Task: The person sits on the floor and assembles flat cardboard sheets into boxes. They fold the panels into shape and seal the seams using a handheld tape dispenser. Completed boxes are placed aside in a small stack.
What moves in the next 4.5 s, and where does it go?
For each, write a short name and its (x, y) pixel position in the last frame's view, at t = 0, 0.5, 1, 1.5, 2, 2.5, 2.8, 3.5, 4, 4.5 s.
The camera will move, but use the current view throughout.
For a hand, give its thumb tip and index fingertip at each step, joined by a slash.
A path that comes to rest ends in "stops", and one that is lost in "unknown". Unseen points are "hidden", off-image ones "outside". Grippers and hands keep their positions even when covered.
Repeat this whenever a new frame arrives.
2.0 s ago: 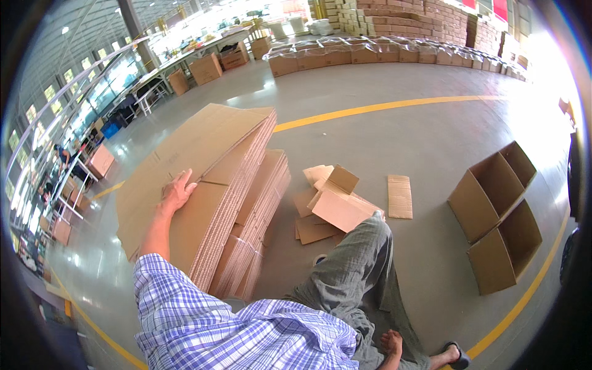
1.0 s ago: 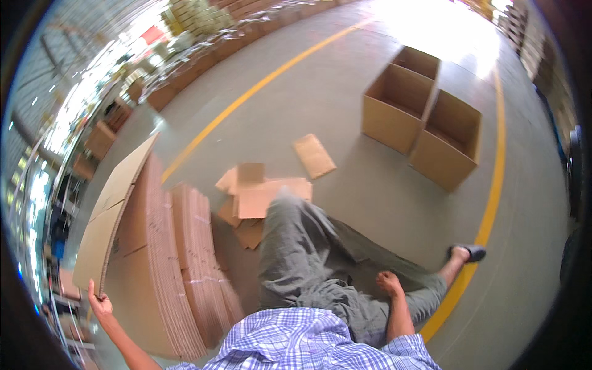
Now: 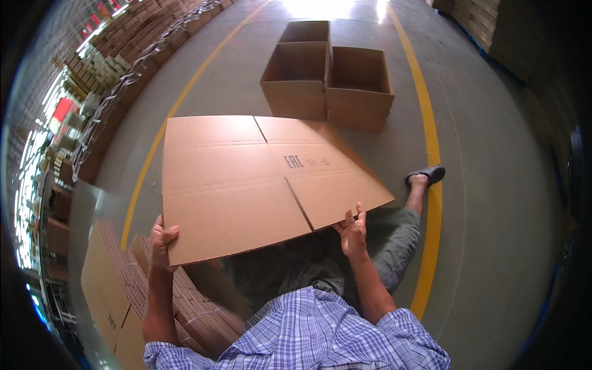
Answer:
brown cardboard box with EAC mark: (268, 180) (338, 193) (372, 197) (392, 183) (391, 201) (337, 196) (333, 202) (337, 190) (334, 193) (333, 204)
left hand: (176, 228)/(178, 208) (255, 201)/(261, 195) (317, 233)/(314, 259) (349, 230)/(346, 228) (328, 226)/(328, 204) (282, 213)/(279, 199) (300, 217)/(286, 187) (333, 245)/(334, 232) (330, 199)/(325, 185) (284, 181)/(283, 179)
right hand: (353, 211)/(353, 201) (421, 178)/(430, 172) (414, 157)/(421, 148) (426, 155)/(432, 151) (438, 188)/(448, 183) (419, 234)/(431, 213) (400, 263)/(413, 233) (335, 228)/(324, 205) (351, 159)/(341, 144) (360, 196)/(363, 193)

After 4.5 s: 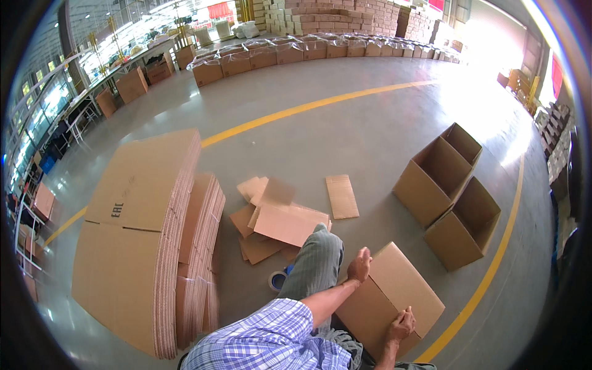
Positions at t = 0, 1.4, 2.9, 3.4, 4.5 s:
brown cardboard box with EAC mark: (388, 301) (392, 309) (375, 312) stops
blue tape dispenser with clear tape: (280, 278) (280, 278) (360, 233) (388, 306) (377, 306)
left hand: (371, 253)/(368, 249) (393, 279)/(391, 266) (353, 255)/(358, 224) (391, 303)/(403, 291) (411, 262)/(406, 263)
right hand: (407, 310)/(409, 309) (399, 301)/(402, 298) (395, 307)/(397, 307) (405, 311)/(411, 308) (408, 313)/(421, 308)

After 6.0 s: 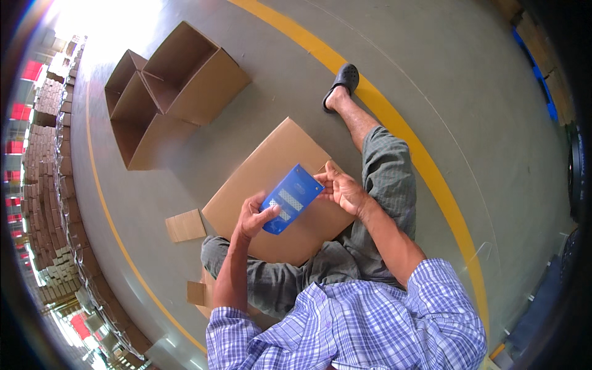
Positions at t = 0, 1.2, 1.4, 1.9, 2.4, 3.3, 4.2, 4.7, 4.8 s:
blue tape dispenser with clear tape: (290, 199) (296, 195) (297, 195) (301, 194) (261, 234) (242, 253) (237, 257) (250, 240) (233, 238)
left hand: (278, 208)/(278, 206) (297, 190)/(287, 194) (298, 189)/(287, 192) (301, 184)/(288, 191) (259, 233)/(250, 236) (231, 258)/(231, 257) (230, 261)/(227, 261) (246, 241)/(237, 242) (247, 240)/(241, 238)
right hand: (329, 162)/(315, 176) (336, 142)/(342, 148) (327, 148)/(331, 156) (308, 135)/(315, 126) (303, 135)/(321, 117) (237, 220)/(229, 202) (254, 245)/(240, 243) (249, 254)/(250, 244) (245, 253)/(249, 241)

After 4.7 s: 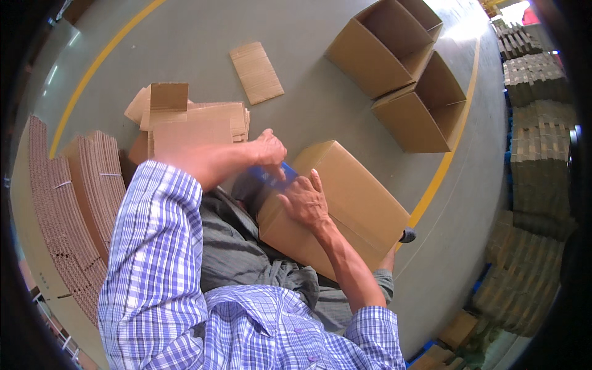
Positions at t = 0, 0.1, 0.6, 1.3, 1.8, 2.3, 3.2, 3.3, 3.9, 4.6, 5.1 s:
brown cardboard box with EAC mark: (333, 205) (333, 205) (339, 209) (367, 173) (361, 173) (380, 183) stops
blue tape dispenser with clear tape: (270, 176) (262, 147) (289, 151) (273, 197) (263, 167) (325, 202) (340, 279) (337, 275) (326, 218) (322, 211) (324, 212)
left hand: (280, 180)/(269, 161) (271, 173)/(270, 163) (291, 154)/(279, 156) (274, 189)/(271, 196) (263, 168)/(255, 167) (317, 221)/(313, 208) (322, 279)/(328, 268) (322, 276)/(327, 264) (331, 221)/(314, 199) (333, 217)/(316, 197) (331, 216)/(315, 195)
right hand: (281, 197)/(289, 192) (279, 191)/(289, 190) (345, 226)/(358, 218) (354, 185)/(382, 178) (312, 211)/(338, 194) (347, 222)/(356, 212) (359, 281)/(351, 273) (356, 276)/(348, 269) (376, 248)/(371, 251) (330, 250)/(335, 244) (360, 232)/(354, 234)

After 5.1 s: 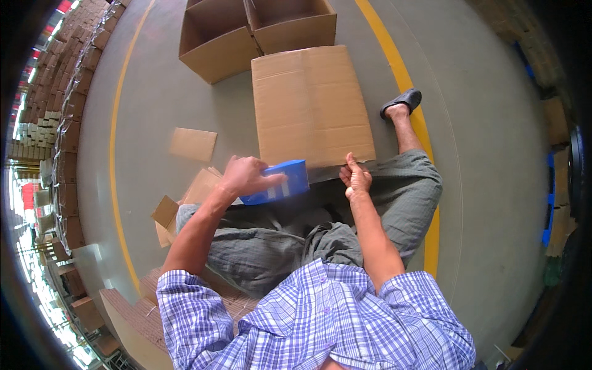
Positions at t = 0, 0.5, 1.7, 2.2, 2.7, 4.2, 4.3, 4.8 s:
blue tape dispenser with clear tape: (275, 181) (212, 190) (248, 114) (302, 115) stops
left hand: (278, 179)/(261, 177) (221, 188)/(208, 184) (256, 134)/(247, 126) (322, 175)/(319, 168) (294, 174)/(286, 166) (275, 169)/(264, 164) (289, 174)/(266, 165) (377, 164)/(379, 143)
right hand: (349, 153)/(350, 160) (351, 154)/(355, 162) (350, 172)/(354, 169) (349, 170)/(354, 167) (351, 170)/(352, 159) (393, 154)/(379, 150) (391, 154)/(377, 152) (389, 157)/(373, 153)

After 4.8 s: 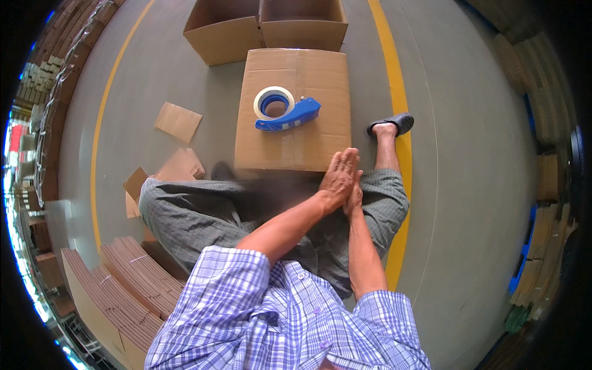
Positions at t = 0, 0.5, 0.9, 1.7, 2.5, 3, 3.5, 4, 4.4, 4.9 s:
brown cardboard box with EAC mark: (294, 111) (294, 111) (293, 126) (292, 152) stops
blue tape dispenser with clear tape: (283, 110) (283, 110) (283, 110) (281, 167) (192, 91) (204, 89) (220, 100) (215, 116) (277, 182) (276, 190)
left hand: (348, 176)/(355, 157) (263, 169)/(245, 148) (252, 174)/(231, 165) (265, 189)/(278, 173) (190, 88)/(182, 86) (210, 84)/(197, 84) (235, 105)/(224, 102) (213, 129)/(208, 127) (277, 190)/(273, 180) (304, 97)/(297, 95)
right hand: (362, 172)/(347, 165) (360, 167)/(352, 164) (355, 175)/(345, 179) (320, 182)/(311, 165) (388, 102)/(388, 102) (379, 102)/(380, 102) (356, 120)/(369, 118) (349, 101)/(350, 102) (337, 105)/(350, 105) (322, 110)/(323, 96)

